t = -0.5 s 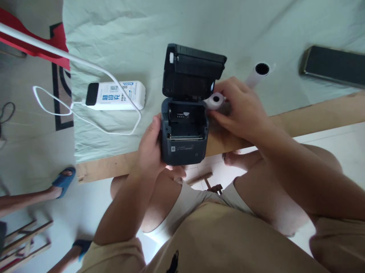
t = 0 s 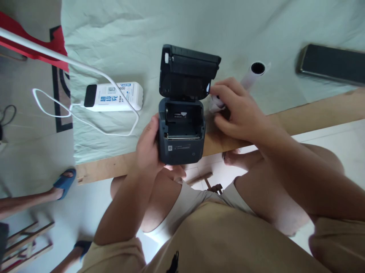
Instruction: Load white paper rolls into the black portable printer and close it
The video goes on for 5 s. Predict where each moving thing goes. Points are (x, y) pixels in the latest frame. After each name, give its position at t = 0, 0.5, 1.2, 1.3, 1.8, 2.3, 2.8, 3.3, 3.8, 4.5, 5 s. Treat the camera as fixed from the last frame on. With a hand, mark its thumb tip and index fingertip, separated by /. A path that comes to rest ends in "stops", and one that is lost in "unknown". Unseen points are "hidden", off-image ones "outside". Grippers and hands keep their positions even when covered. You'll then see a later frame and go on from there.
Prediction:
white paper roll with narrow core: (216, 103) (207, 97) (185, 128) (185, 128) hidden hidden hidden (189, 124) (250, 66) (225, 92) (225, 92)
white paper roll with wide black core: (253, 76) (253, 76) (253, 76) (253, 76) (253, 76) (253, 76) (253, 76) (253, 76) (253, 76) (253, 76) (265, 66)
left hand: (150, 111)/(178, 115) (173, 117)/(174, 111) (185, 137)/(174, 113) (186, 141)/(174, 113) (167, 122)/(172, 108) (155, 109)/(170, 113) (156, 110)/(170, 110) (170, 119)/(183, 110) (167, 115)/(179, 112) (168, 115)/(178, 109) (168, 114)/(176, 108)
right hand: (217, 114)/(201, 95) (209, 111)/(205, 96) (200, 123)/(199, 112) (203, 115)/(211, 70) (190, 126)/(186, 99) (195, 118)/(193, 99) (195, 122)/(194, 116) (188, 121)/(191, 113) (236, 82)/(234, 60) (270, 64)/(281, 15) (245, 82)/(261, 44)

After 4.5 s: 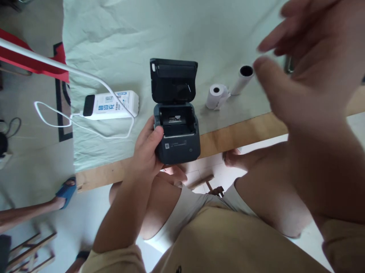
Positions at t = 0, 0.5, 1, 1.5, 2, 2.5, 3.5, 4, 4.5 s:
white paper roll with wide black core: (242, 80) (251, 70) (182, 111) (184, 120) (187, 119) (190, 118) (173, 129) (178, 132) hidden
left hand: (160, 121)/(170, 115) (160, 121)/(169, 114) (163, 123)/(169, 116) (163, 124)/(169, 116) (164, 124)/(168, 116) (164, 124)/(170, 118) (157, 123)/(169, 121) (180, 143)/(169, 117) (167, 128)/(169, 119)
right hand: (251, 70)/(254, 28) (234, 86)/(245, 51) (190, 122)/(168, 99) (194, 125)/(166, 108) unknown

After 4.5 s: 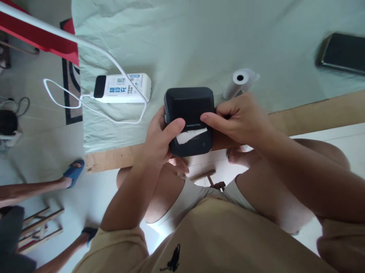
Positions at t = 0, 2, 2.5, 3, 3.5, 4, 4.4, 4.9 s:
white paper roll with narrow core: (237, 83) (237, 83) (237, 83) (246, 70) (192, 110) (190, 118) hidden hidden
white paper roll with wide black core: hidden (330, 21) (290, 55) stops
left hand: (186, 112)/(184, 105) (160, 98)/(179, 105) (160, 98)/(184, 105) (159, 97)/(183, 104) (175, 108)/(181, 110) (193, 125)/(178, 99) (186, 127)/(178, 100) (165, 101)/(175, 94)
right hand: (195, 115)/(232, 125) (307, 30)/(331, 14) (278, 67)/(289, 24) (229, 91)/(239, 47) (205, 106)/(198, 113) (220, 100)/(223, 82) (214, 100)/(213, 76) (192, 115)/(187, 86)

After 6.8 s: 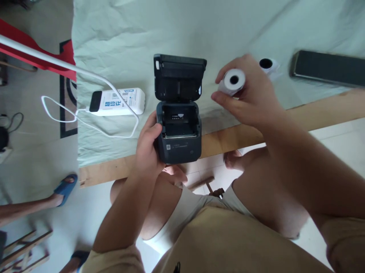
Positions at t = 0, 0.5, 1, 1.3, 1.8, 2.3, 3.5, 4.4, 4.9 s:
white paper roll with narrow core: (232, 83) (218, 93) stops
white paper roll with wide black core: (266, 67) (266, 67) (206, 106) (181, 121) (183, 130) hidden (183, 126) (301, 43) (248, 75)
left hand: (161, 119)/(170, 110) (159, 120)/(170, 111) (165, 118)/(171, 111) (168, 123)/(172, 112) (181, 136)/(172, 113) (173, 130)/(175, 113) (151, 109)/(172, 115) (165, 121)/(177, 121) (162, 120)/(176, 121)
right hand: (208, 95)/(212, 86) (250, 78)/(258, 39) (206, 108)/(184, 99) (188, 114)/(186, 122) (203, 109)/(203, 75) (193, 128)/(223, 131) (209, 104)/(223, 98) (279, 51)/(275, 44) (237, 84)/(248, 66)

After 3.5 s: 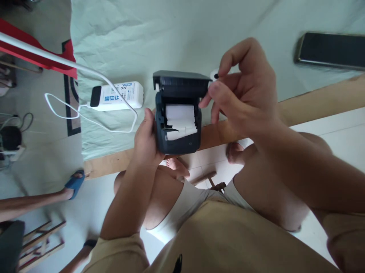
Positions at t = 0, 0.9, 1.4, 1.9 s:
white paper roll with wide black core: (180, 118) (302, 15) (248, 62) (256, 50)
left hand: (147, 100)/(170, 107) (161, 111)/(175, 112) (158, 111)/(174, 113) unknown
right hand: (203, 90)/(218, 83) (278, 27)/(273, 20) (237, 73)/(248, 51) (307, 18)/(266, 53)

